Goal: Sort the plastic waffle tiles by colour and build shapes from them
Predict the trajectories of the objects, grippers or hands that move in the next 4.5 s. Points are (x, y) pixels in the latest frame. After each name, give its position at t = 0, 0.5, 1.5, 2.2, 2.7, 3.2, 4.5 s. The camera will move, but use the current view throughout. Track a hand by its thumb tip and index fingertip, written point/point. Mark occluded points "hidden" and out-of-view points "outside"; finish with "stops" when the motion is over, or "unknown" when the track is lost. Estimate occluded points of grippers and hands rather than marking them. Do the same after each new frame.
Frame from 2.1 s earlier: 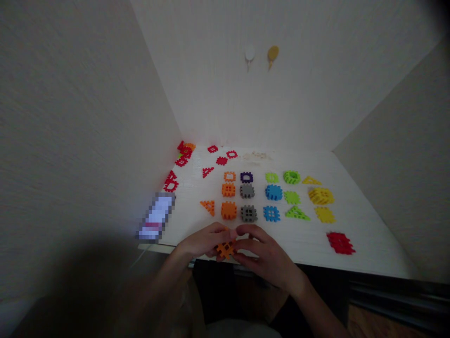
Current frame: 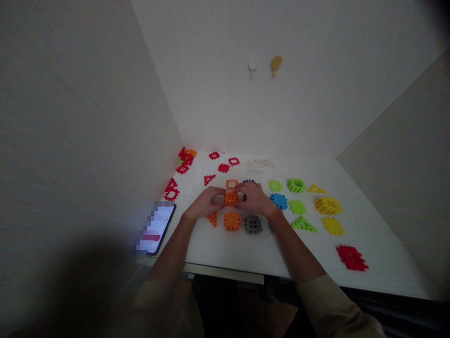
red triangle tile: (209, 178) (209, 178) (209, 178) (213, 177) (213, 177) (236, 216) (315, 253)
left hand: (225, 204)/(228, 194) (223, 203)/(226, 196) (209, 193)/(211, 186) (211, 179)/(212, 178) (213, 182)/(213, 176) (236, 222)/(238, 211) (310, 261)/(319, 256)
right hand: (234, 206)/(235, 194) (239, 204)/(238, 199) (248, 205)/(247, 200) (262, 261)/(261, 260) (263, 260)/(261, 258) (263, 250)/(260, 235) (329, 264)/(319, 254)

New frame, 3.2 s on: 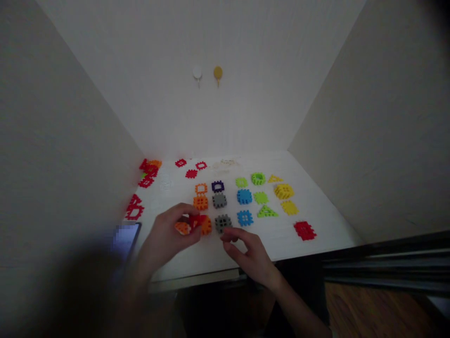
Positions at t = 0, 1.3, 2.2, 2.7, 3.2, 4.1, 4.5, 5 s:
red triangle tile: (195, 222) (275, 237) (281, 232) (282, 232) (282, 232) (278, 233) stops
red solid square tile: (191, 174) (191, 174) (191, 174) (191, 174) (191, 174) (190, 175) (192, 176) (182, 167)
left hand: (197, 227)/(198, 217) (274, 244)/(279, 238) (279, 239)/(281, 237) (280, 239)/(281, 237) (282, 240)/(282, 237) (185, 182)/(191, 173) (189, 180)/(197, 172) (186, 172)/(183, 162)
right hand: (227, 247)/(224, 233) (287, 243)/(280, 236) (302, 234)/(309, 221) (300, 233)/(303, 226) (299, 235)/(302, 226) (242, 258)/(239, 250) stops

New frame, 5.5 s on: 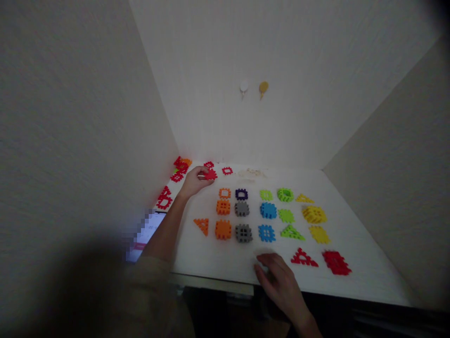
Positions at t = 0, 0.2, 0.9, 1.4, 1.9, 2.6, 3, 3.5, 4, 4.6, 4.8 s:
red solid square tile: (210, 175) (214, 176) (278, 258) (268, 255) (262, 261) (275, 260) (273, 258) stops
left hand: (213, 180)/(207, 174) (218, 185)/(211, 177) (276, 270)/(281, 251) (267, 271)/(269, 254) (264, 280)/(258, 263) (275, 273)/(277, 259) (273, 270)/(276, 257) (250, 249)/(249, 232) (211, 166)/(210, 167) stops
right hand: (259, 270)/(256, 261) (260, 270)/(258, 261) (277, 270)/(283, 253) (274, 272)/(276, 256) (274, 278)/(270, 264) (285, 275)/(279, 264) (282, 275)/(276, 264) (294, 295)/(292, 281) (292, 291)/(293, 283) (293, 285)/(292, 280) (294, 285)/(292, 278)

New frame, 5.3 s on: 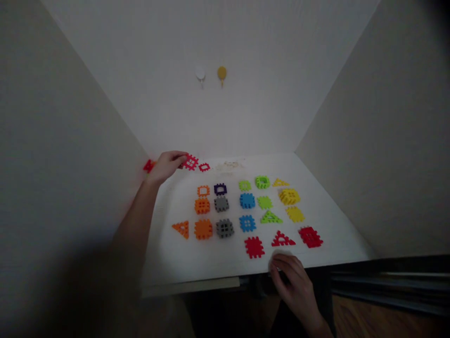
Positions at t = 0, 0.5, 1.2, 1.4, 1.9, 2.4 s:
red square window tile: (190, 162) (230, 220) (290, 246) (315, 239) (313, 236) (312, 234)
left hand: (187, 158)/(190, 156) (229, 211)/(232, 207) (283, 245)/(281, 232) (289, 248)/(291, 240) (303, 243)/(306, 235) (303, 231)/(300, 233)
right hand: (276, 271)/(273, 266) (265, 264)/(266, 246) (289, 259)/(295, 244) (311, 249)/(319, 237) (311, 245)/(317, 234) (311, 244)/(316, 235)

